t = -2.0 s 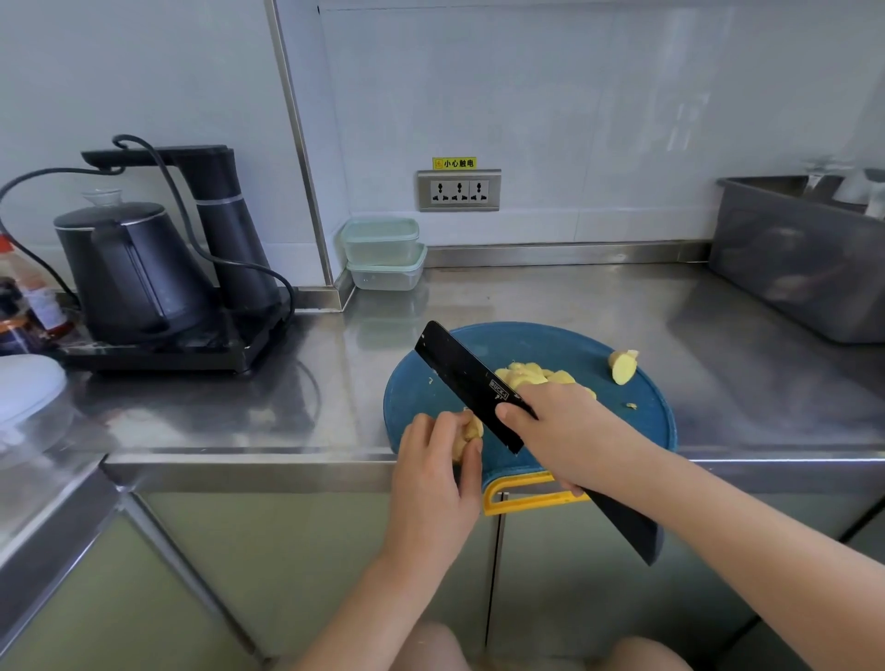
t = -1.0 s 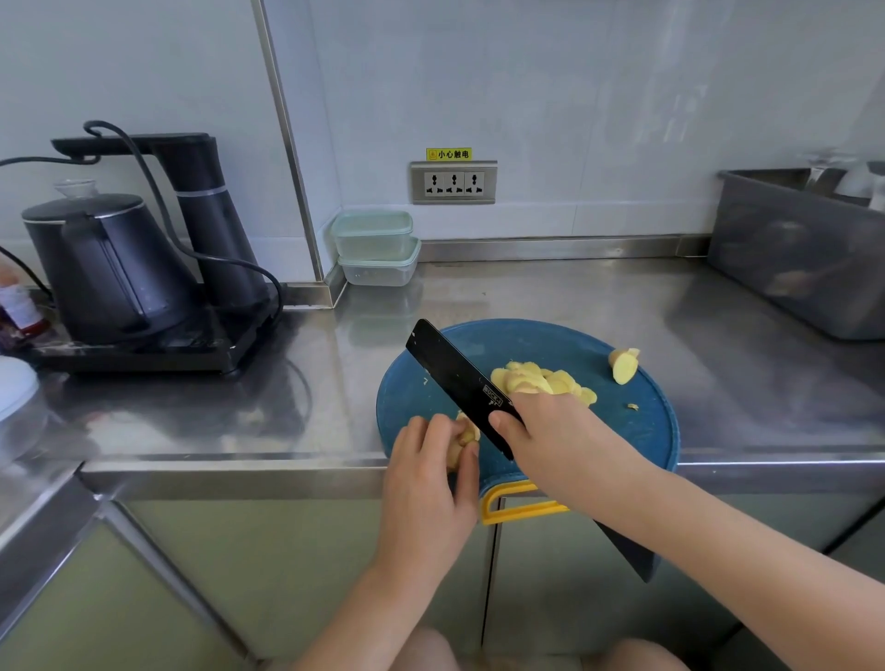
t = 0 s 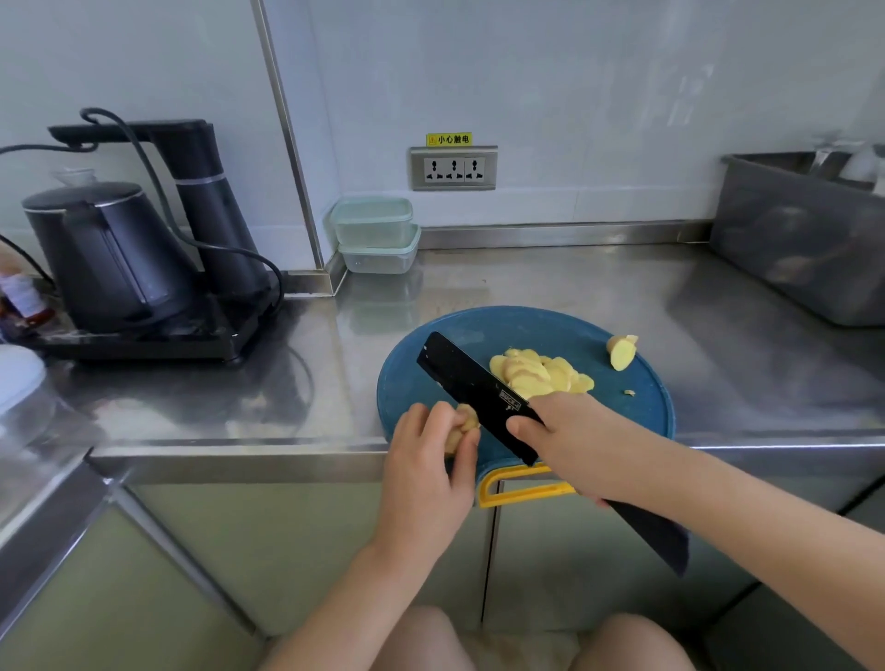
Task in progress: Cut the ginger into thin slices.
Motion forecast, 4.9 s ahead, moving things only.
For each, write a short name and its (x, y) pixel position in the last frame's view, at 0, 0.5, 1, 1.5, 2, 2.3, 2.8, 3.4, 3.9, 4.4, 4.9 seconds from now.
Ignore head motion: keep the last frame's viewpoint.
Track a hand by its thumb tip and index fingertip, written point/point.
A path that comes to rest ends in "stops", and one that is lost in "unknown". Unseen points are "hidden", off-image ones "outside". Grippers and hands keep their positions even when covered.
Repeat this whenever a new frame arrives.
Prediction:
black kitchen knife: (491, 403) (444, 382) (486, 407) (455, 387) (472, 404) (444, 383) (510, 369) (523, 360) (476, 380) stops
elongated ginger piece: (462, 425) (460, 423) (460, 428) (457, 429) (460, 430) (458, 429) (457, 401) (454, 417) stops
left hand: (471, 429)/(459, 434) (465, 428)/(461, 433) (473, 429)/(459, 443) (470, 428)/(457, 442) (472, 431)/(460, 441) (471, 430)/(459, 437) (460, 411)/(454, 398) (466, 419)/(466, 401) (469, 417)/(461, 409) (470, 422)/(462, 416) (468, 422)/(457, 422)
right hand: (509, 416)/(529, 446) (465, 369)/(481, 394) (502, 417)/(532, 447) (480, 388)/(484, 407) (491, 411)/(514, 446) (469, 390)/(471, 394) (538, 413)/(531, 404) (543, 367)/(554, 394) (498, 388)/(512, 411) (502, 383)/(516, 419) (508, 386)/(500, 386)

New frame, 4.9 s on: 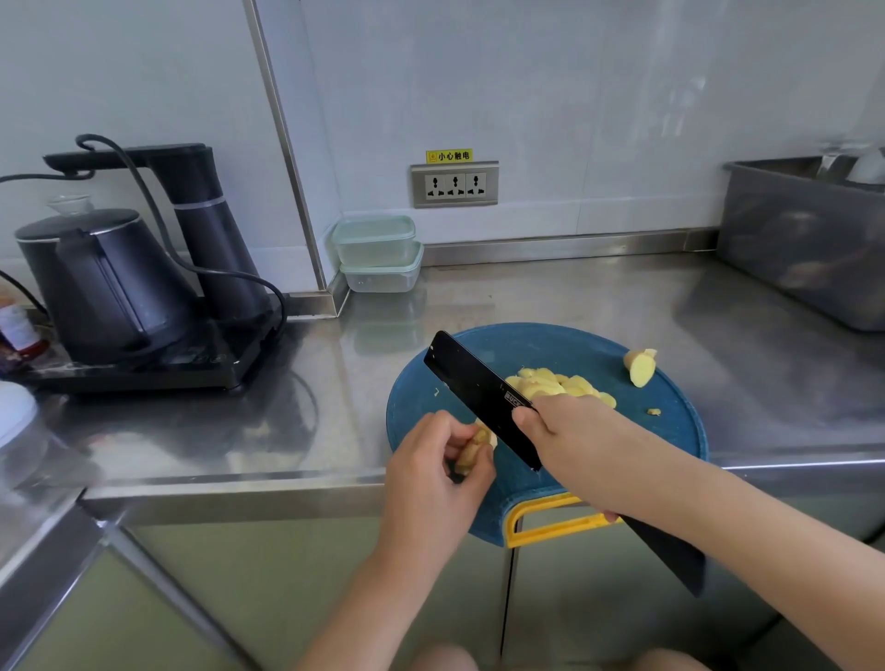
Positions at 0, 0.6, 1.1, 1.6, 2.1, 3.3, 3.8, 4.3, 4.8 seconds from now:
black kitchen knife: (494, 403) (472, 393) (476, 405) (478, 404) (476, 402) (509, 402) (502, 404) stops
right hand: (527, 409)/(517, 407) (491, 394)/(503, 421) (502, 411)/(524, 447) (516, 438)/(495, 416) (510, 448)/(499, 435) (525, 416)/(537, 442) (519, 421)/(535, 443) (516, 422)/(528, 440) (514, 428)/(533, 445)

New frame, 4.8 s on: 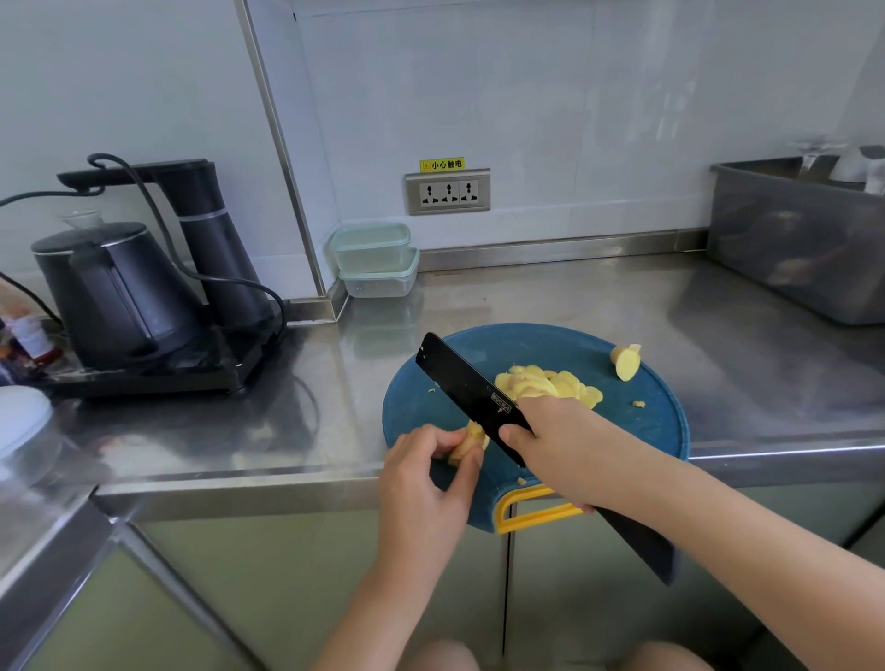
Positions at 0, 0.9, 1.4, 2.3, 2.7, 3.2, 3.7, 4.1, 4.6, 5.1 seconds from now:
black kitchen knife: (483, 401) (495, 422) (459, 401) (486, 394) (492, 386) (480, 380) (516, 368) (506, 365) (500, 369) (501, 374)
small round ginger slice: hidden hidden hidden hidden (364, 420) (364, 420) (364, 420) (364, 420) (358, 400) (408, 386)
left hand: (480, 448)/(469, 449) (474, 445)/(467, 439) (472, 440)/(464, 444) (469, 438)/(463, 437) (475, 443)/(465, 446) (477, 444)/(466, 447) (486, 447)/(470, 429) (457, 417)/(446, 408) (360, 397)/(353, 419) (453, 362)/(441, 372)
right hand: (499, 420)/(517, 437) (510, 440)/(535, 474) (480, 417)/(494, 432) (505, 386)/(517, 417) (515, 408)/(518, 417) (497, 395)/(516, 419) (504, 413)/(536, 414) (480, 418)/(517, 399) (474, 415)/(511, 395) (472, 410)/(510, 402)

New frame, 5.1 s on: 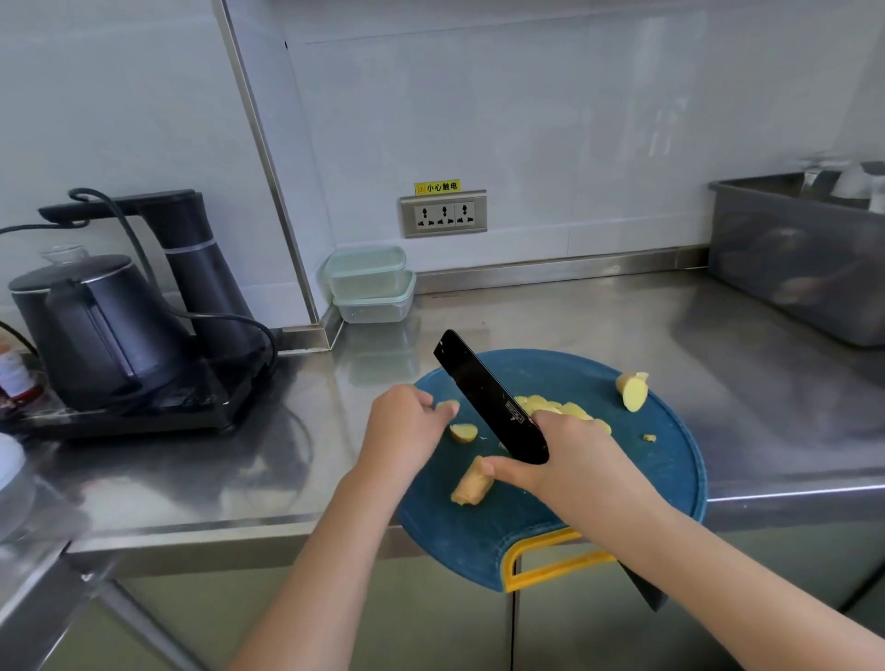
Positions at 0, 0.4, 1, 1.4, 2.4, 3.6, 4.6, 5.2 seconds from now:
black kitchen knife: (503, 412) (496, 421) (466, 442) (478, 432) (473, 444) (477, 459) (463, 453) (501, 456)
elongated ginger piece: (473, 481) (466, 484) (456, 480) (452, 480) (455, 484) (452, 471) (453, 480) (456, 479)
small round ginger slice: (408, 425) (449, 413) stops
left hand: (452, 396)/(440, 406) (477, 473)/(490, 448) (470, 482)/(463, 475) (468, 473)/(462, 477) (469, 485)/(462, 484) (460, 466)/(455, 471) (459, 472)/(455, 475) (458, 485)/(460, 470)
right hand: (473, 453)/(513, 442) (465, 457)/(516, 458) (485, 458)/(504, 478) (498, 437)/(515, 467) (491, 453)/(509, 476) (502, 476)/(510, 490) (496, 500)/(502, 500) (534, 485)/(522, 488)

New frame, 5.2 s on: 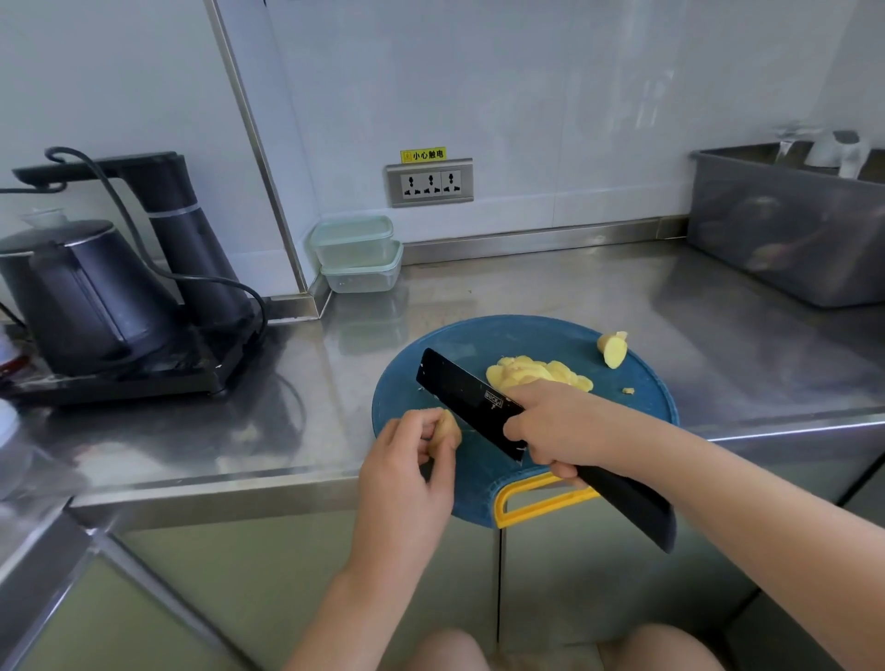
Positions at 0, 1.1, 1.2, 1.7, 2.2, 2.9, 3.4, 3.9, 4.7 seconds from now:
black kitchen knife: (487, 410) (462, 376) (446, 393) (440, 405) (430, 408) (463, 420) (432, 407) (489, 389) (458, 398)
left hand: (447, 435)/(449, 421) (444, 438)/(443, 431) (445, 441)/(445, 435) (444, 443)/(440, 440) (443, 442)/(436, 446) (439, 443)/(431, 443) (440, 445)/(433, 446) stops
right hand: (518, 434)/(507, 438) (487, 389)/(503, 409) (474, 402)/(495, 420) (466, 414)/(477, 421) (468, 427)/(471, 421) (485, 436)/(505, 453) (466, 417)/(473, 428) (515, 416)/(507, 409) (481, 414)/(502, 429)

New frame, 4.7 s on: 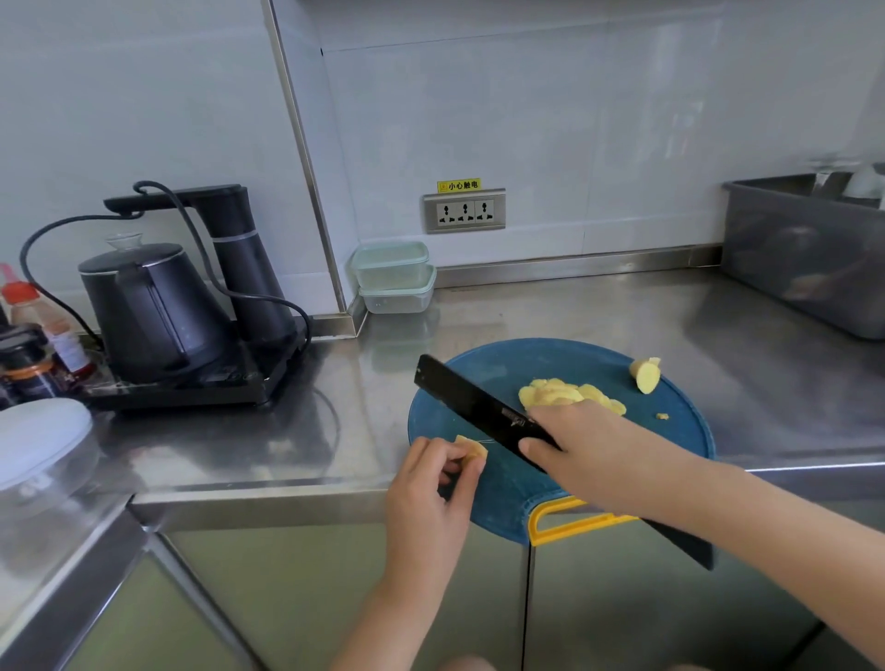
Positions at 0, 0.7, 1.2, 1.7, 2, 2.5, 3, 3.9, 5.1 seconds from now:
black kitchen knife: (494, 416) (478, 425) (471, 427) (461, 429) (445, 423) (493, 446) (446, 430) (524, 378) (473, 431)
right hand: (516, 432)/(537, 449) (502, 436)/(521, 449) (501, 443)/(515, 453) (496, 447)/(506, 451) (479, 433)/(491, 442) (521, 466)/(531, 470) (489, 452)/(493, 454) (540, 397)/(555, 416) (497, 442)/(518, 462)

